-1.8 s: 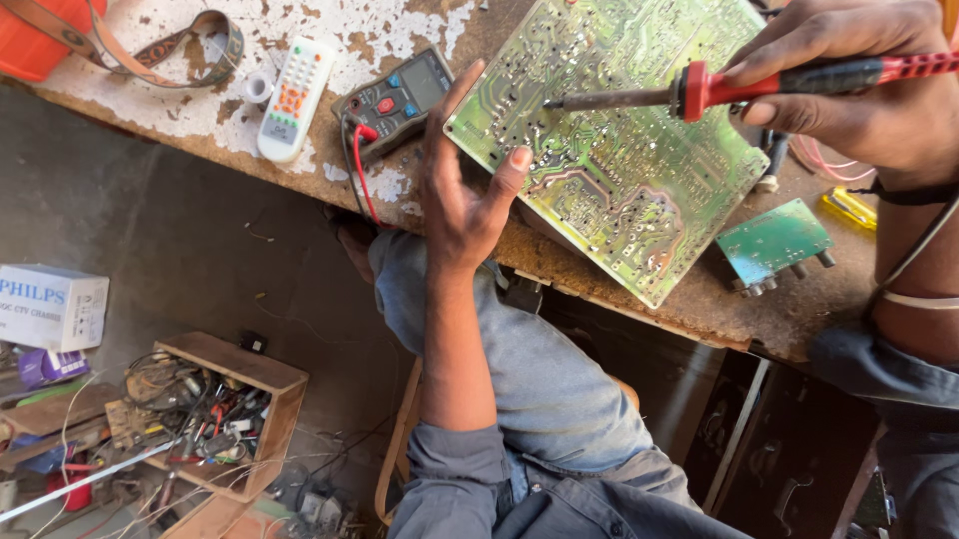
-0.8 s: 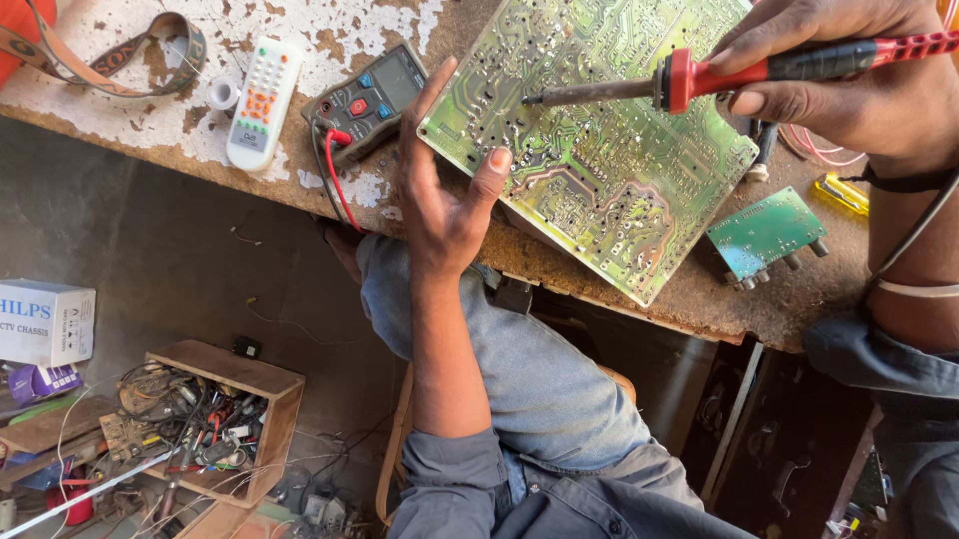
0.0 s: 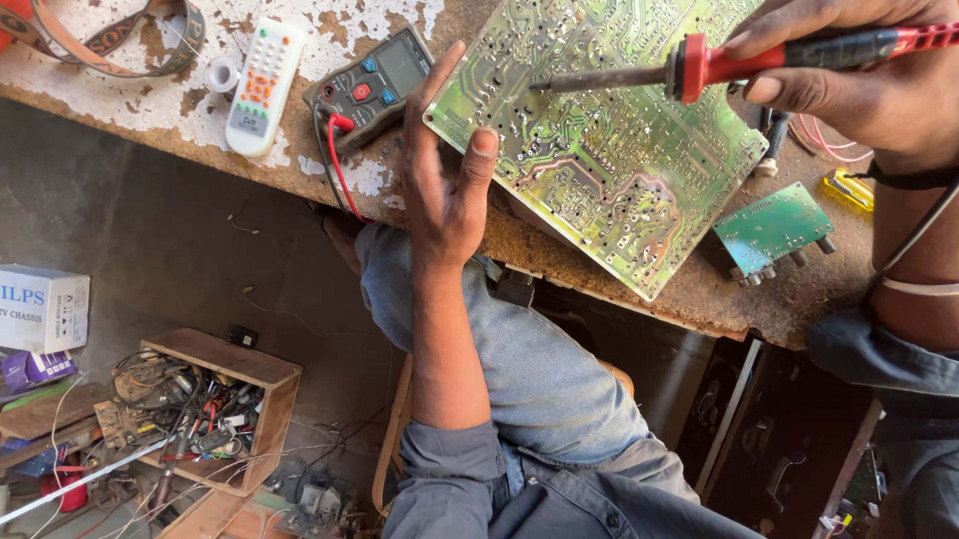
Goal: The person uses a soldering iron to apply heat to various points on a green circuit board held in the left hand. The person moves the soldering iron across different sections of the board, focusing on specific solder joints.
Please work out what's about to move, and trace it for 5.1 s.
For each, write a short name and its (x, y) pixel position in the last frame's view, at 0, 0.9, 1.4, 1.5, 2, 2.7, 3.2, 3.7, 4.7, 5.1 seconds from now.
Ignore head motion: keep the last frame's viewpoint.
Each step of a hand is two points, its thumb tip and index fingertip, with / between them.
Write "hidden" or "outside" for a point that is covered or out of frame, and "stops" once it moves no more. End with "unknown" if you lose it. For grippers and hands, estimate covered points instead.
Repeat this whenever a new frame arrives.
red and black soldering iron: (694, 67) (716, 47) (697, 66) (694, 67) (726, 43) (694, 70) (731, 38) (767, 6) outside (764, 22)
right hand: (748, 87)/(746, 54) (773, 75)/(764, 45) (747, 88)/(743, 45) (742, 84)/(741, 44) (774, 61)/(770, 41) (739, 85)/(739, 57) (854, 15)/(833, 23) (840, 16)/(821, 22) (819, 7)/(815, 4) (848, 28)/(832, 38)

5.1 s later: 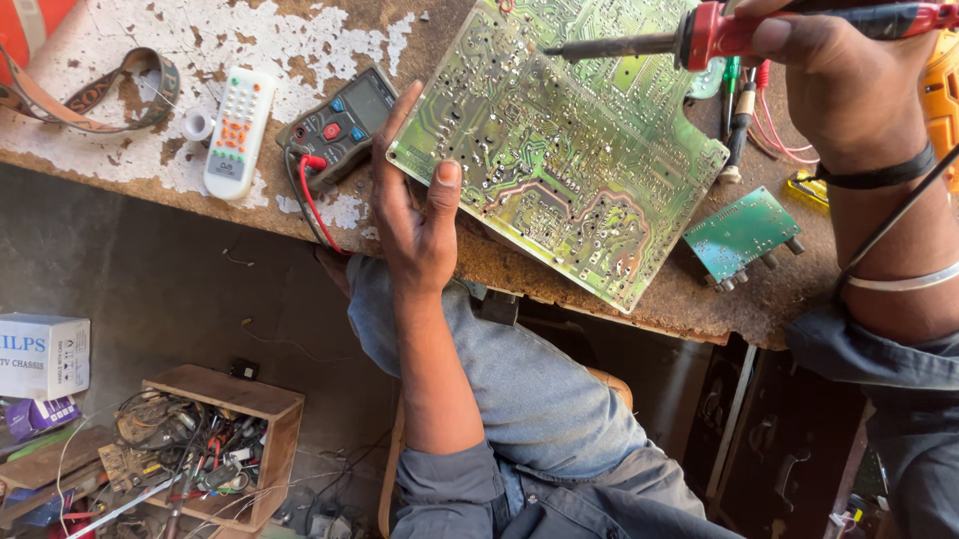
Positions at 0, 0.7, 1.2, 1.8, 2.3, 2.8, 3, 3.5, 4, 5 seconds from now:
red and black soldering iron: (704, 36) (673, 32) (683, 7) (704, 11) (678, 57) (667, 65) (664, 65) (662, 69) (671, 62) (665, 70)
right hand: (782, 38)/(769, 47) (738, 37)/(738, 37) (745, 13)/(731, 8) (782, 18)/(750, 11) (740, 53)/(724, 50) (720, 63)/(711, 56) (714, 67)/(711, 59) (706, 71)/(711, 61) (724, 65)/(720, 51) (714, 72)/(719, 57)

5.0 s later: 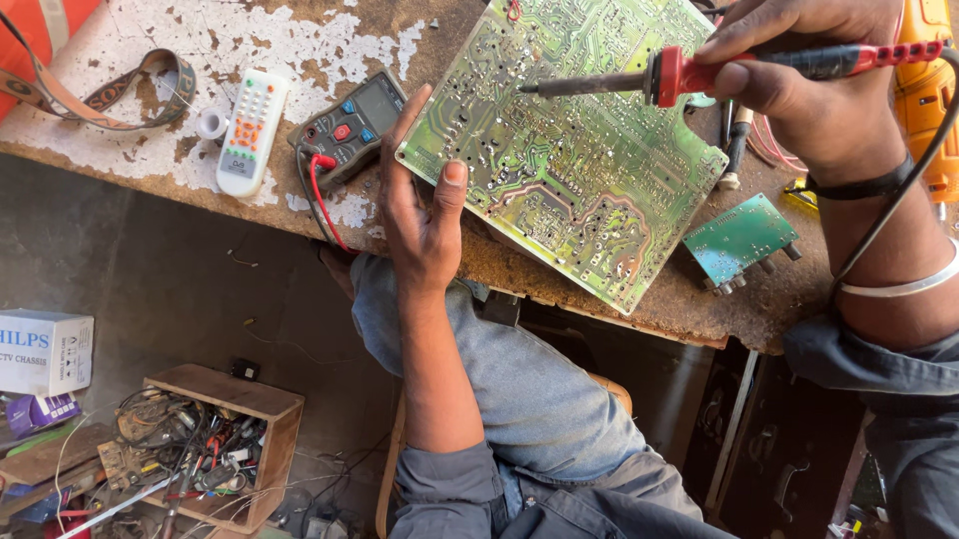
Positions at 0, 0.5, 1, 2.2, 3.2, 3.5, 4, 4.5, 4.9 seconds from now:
red and black soldering iron: (668, 76) (665, 77) (661, 83) (660, 59) (653, 74) (651, 79) (649, 66) (645, 77) (648, 78)
left hand: (456, 163)/(422, 99) (452, 165)/(421, 100) (452, 165)/(421, 106) (438, 173)/(412, 105) (447, 173)/(418, 107) (449, 171)/(421, 106) (446, 172)/(418, 106) (449, 171)/(420, 103) (454, 163)/(426, 103)
right hand: (716, 79)/(721, 65) (711, 86)/(714, 72) (707, 91)/(709, 75) (706, 59)/(701, 50) (702, 78)/(693, 64) (696, 80)/(693, 71) (698, 72)/(693, 57) (684, 90)/(688, 73) (681, 91)/(686, 73)

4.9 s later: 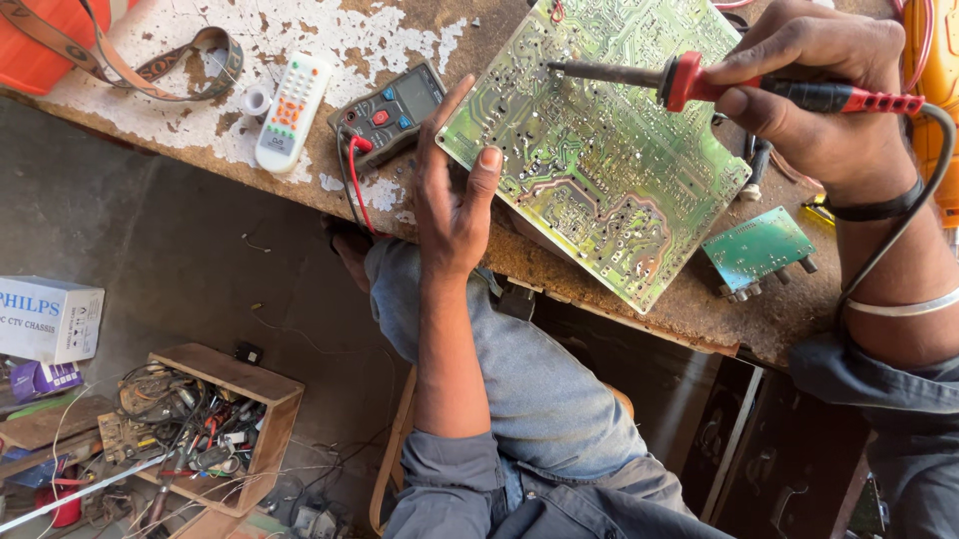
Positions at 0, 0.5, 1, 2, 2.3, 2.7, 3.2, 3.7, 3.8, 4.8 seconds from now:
red and black soldering iron: (683, 82) (683, 84) (688, 78) (683, 81) (682, 82) (682, 88) (681, 87) (682, 84) (691, 81) (722, 53)
right hand: (715, 97)/(720, 80) (715, 107)/(722, 90) (724, 91)/(728, 75) (717, 93)/(724, 78) (720, 99)/(721, 83) (723, 105)/(722, 83) (716, 102)/(720, 85) (729, 96)/(728, 82) (741, 84)/(738, 75) (786, 50)/(764, 58)

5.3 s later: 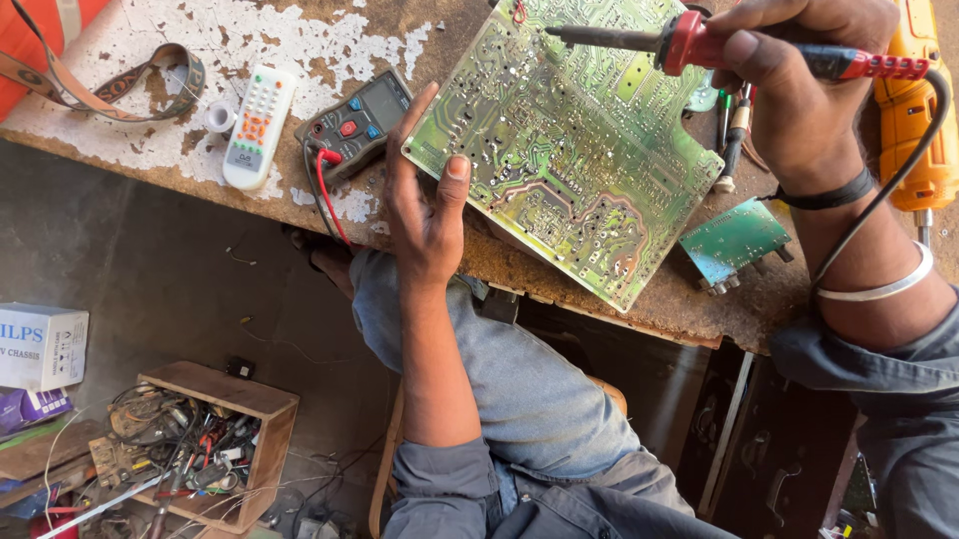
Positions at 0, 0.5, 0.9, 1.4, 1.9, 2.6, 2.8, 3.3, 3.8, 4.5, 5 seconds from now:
red and black soldering iron: (682, 43) (676, 49) (682, 37) (687, 25) (689, 23) (668, 19) stops
right hand: (744, 35)/(723, 46) (740, 45)/(719, 51) (743, 31)/(721, 48) (756, 28)/(734, 43) (757, 16)/(733, 41) (705, 52)/(708, 23) (695, 57)/(707, 27) (702, 68)/(705, 34) (705, 68)/(708, 34) (700, 61)/(704, 34) (700, 64)/(702, 28)

